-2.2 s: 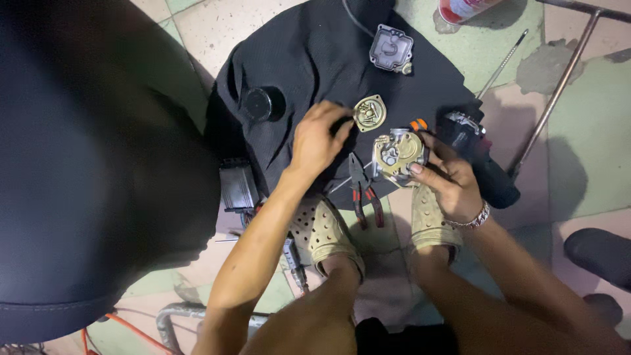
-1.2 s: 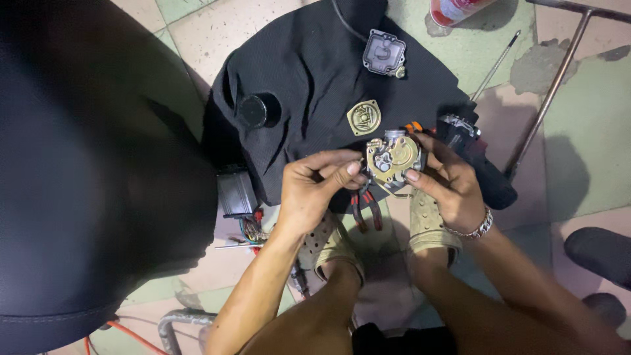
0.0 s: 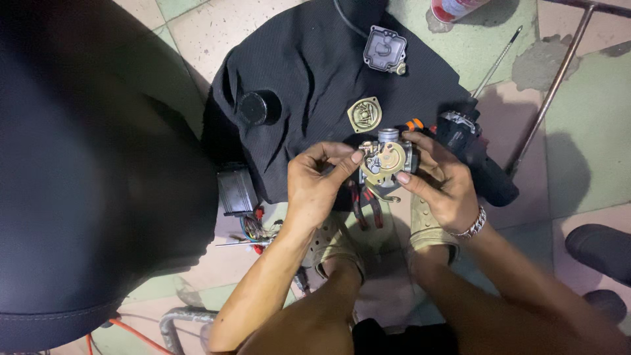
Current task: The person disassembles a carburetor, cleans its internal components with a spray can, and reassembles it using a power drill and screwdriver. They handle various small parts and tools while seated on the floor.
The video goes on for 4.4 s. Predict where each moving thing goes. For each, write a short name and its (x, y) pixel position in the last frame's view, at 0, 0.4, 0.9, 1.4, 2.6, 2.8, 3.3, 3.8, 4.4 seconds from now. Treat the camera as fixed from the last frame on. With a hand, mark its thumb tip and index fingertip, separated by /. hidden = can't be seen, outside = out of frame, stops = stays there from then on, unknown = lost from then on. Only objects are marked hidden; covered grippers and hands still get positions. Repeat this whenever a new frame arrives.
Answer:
metal carburetor body: (386, 161) (398, 168) (407, 161) (410, 159) (399, 155) (391, 154) (384, 152) (379, 153) (375, 159)
left hand: (360, 157)/(355, 154) (363, 156)/(356, 151) (359, 115)/(362, 108) (363, 119)/(365, 102) (374, 175)/(378, 162) (374, 174)/(374, 164) (369, 178)/(370, 164) (365, 179)/(343, 164) (392, 190)/(370, 124)
right hand: (403, 181)/(401, 163) (412, 186)/(414, 148) (422, 177)/(425, 145) (425, 175)/(426, 141) (412, 173)/(424, 154) (404, 173)/(411, 134) (397, 170)/(404, 131) (391, 171)/(397, 132) (394, 177)/(396, 134)

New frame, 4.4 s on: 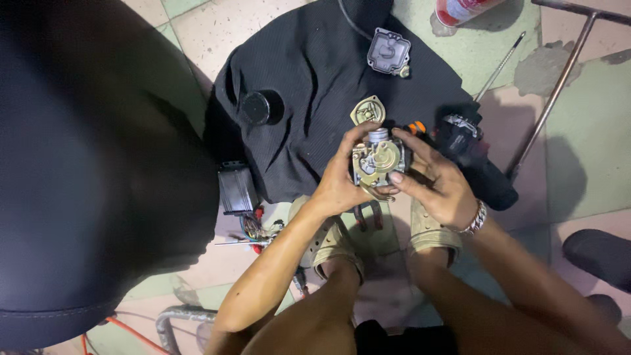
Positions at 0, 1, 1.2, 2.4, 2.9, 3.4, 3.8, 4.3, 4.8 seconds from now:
metal carburetor body: (379, 161) (374, 157) (373, 157) (378, 156) (365, 152) (344, 140) stops
black and red cordless drill: (470, 146) (470, 146) (470, 146) (470, 146) (453, 144) (554, 262) (537, 267) (515, 273) (503, 272)
left hand: (395, 191)/(375, 125) (388, 189)/(374, 125) (389, 193)/(373, 126) (391, 191)/(374, 124) (385, 185)/(363, 119) (366, 165)/(333, 109) (365, 163)/(332, 108) (367, 161)/(335, 111) (365, 156)/(328, 107)
right hand: (397, 179)/(400, 136) (383, 183)/(374, 172) (395, 170)/(384, 166) (398, 189)/(389, 158) (449, 172)/(478, 137) (485, 278)/(496, 229) (483, 284)/(490, 230) (490, 297)/(494, 239) (492, 302)/(492, 242)

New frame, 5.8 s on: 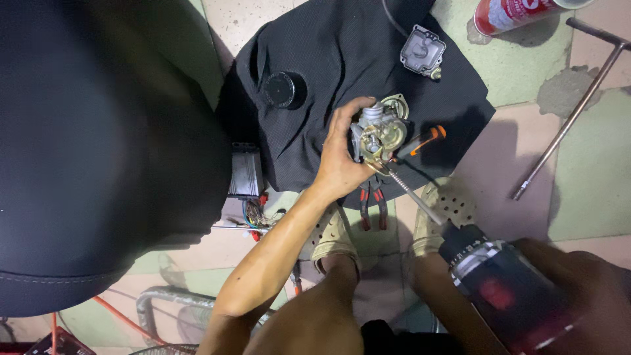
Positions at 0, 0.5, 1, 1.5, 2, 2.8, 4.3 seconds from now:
metal carburetor body: (379, 136) (378, 139) (379, 140) (376, 152) (381, 151) (380, 155) (366, 166)
black and red cordless drill: (501, 288) (506, 287) (493, 292) (514, 287) (511, 287) (525, 291) (492, 296)
left hand: (391, 157)/(369, 102) (392, 159)/(371, 104) (386, 162)/(374, 108) (378, 175)/(371, 121) (381, 179)/(377, 121) (377, 171)/(379, 119) (357, 188)/(369, 133)
right hand: (505, 322)/(500, 260) (496, 320)/(491, 262) (461, 313)/(474, 261) (481, 318)/(490, 255) (469, 316)/(485, 259) (462, 312)/(480, 268) (498, 317)/(491, 246)

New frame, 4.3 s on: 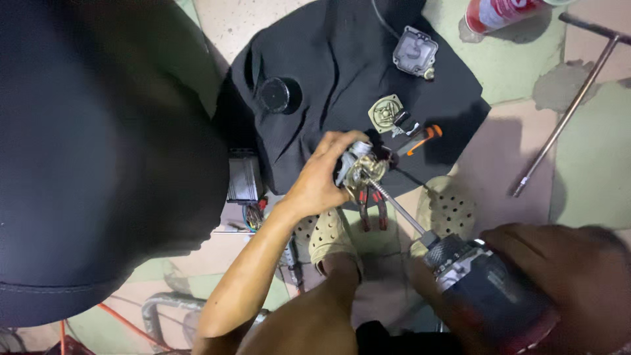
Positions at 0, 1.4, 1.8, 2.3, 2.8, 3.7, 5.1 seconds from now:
metal carburetor body: (360, 168) (370, 176) (411, 192) (435, 194) (435, 191) (383, 157) (352, 133)
black and red cordless drill: (488, 294) (503, 169) stops
red spray can with straw: (505, 11) (505, 11) (505, 11) (505, 11) (505, 11) (505, 11) (454, 256)
left hand: (352, 191)/(361, 136) (354, 191)/(384, 170) (403, 205)/(418, 198) (370, 155)/(367, 145) (389, 213)/(417, 155) (358, 177)/(362, 134) (355, 162)/(334, 107)
right hand: (496, 315)/(487, 244) (390, 223)/(408, 164) (402, 231)/(413, 187) (423, 220)/(444, 174) (429, 224)/(446, 159) (498, 36)/outside (425, 240)/(445, 175)

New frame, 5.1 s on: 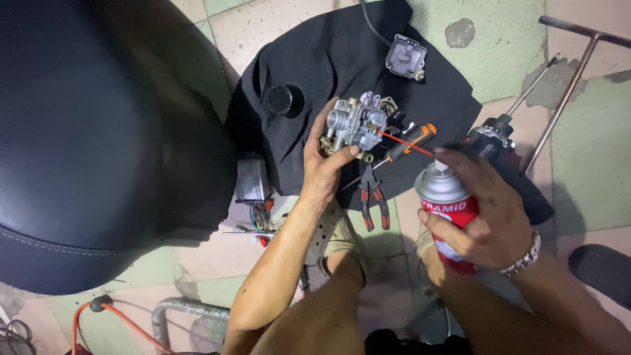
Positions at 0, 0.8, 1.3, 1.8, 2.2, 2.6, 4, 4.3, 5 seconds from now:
metal carburetor body: (355, 124) (353, 124) (354, 123) (354, 122) (354, 121) (354, 123) (347, 136) (312, 183) (193, 269)
red spray can with straw: (451, 215) (445, 208) (445, 207) (447, 206) (447, 206) (448, 205) (511, 37) stops
left hand: (358, 150)/(338, 101) (357, 145)/(335, 107) (357, 144)/(335, 107) (358, 143)/(336, 106) (358, 143)/(337, 105) (358, 144)/(337, 107) (351, 170)/(355, 124) (306, 210)/(299, 160) (189, 297)/(188, 261)
right hand: (426, 218)/(441, 152) (419, 198)/(441, 138) (420, 196)/(441, 135) (422, 196)/(442, 133) (422, 197)/(442, 133) (422, 197)/(441, 132) (458, 144)/(520, 104) (407, 215)/(385, 183) (274, 250)/(292, 251)

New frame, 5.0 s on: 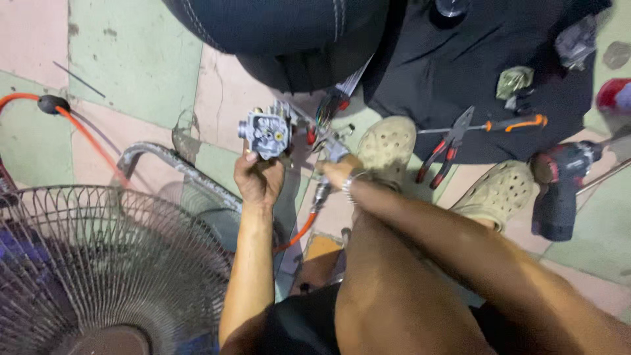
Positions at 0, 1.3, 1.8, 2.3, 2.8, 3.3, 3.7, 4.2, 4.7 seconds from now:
metal carburetor body: (266, 133) (242, 123) (245, 126) stops
air blow gun with orange hose: (332, 150) (301, 178) (303, 178) (308, 173) (309, 170) (310, 167) (311, 169) (311, 165) (336, 162)
left hand: (252, 157)/(259, 121) (213, 127)/(222, 116) (217, 127)/(226, 112) (223, 125)/(226, 108) (225, 124)/(230, 108) (218, 121)/(228, 112) (221, 122)/(231, 109) (225, 121)/(232, 111) (214, 126)/(232, 114)
right hand: (317, 168)/(329, 179) (301, 176)/(293, 169) (302, 172)/(296, 169) (308, 167)/(301, 167) (309, 164)/(297, 169) (309, 161)/(300, 168) (309, 167)/(301, 173) (310, 160)/(301, 165) (343, 158)/(333, 151)

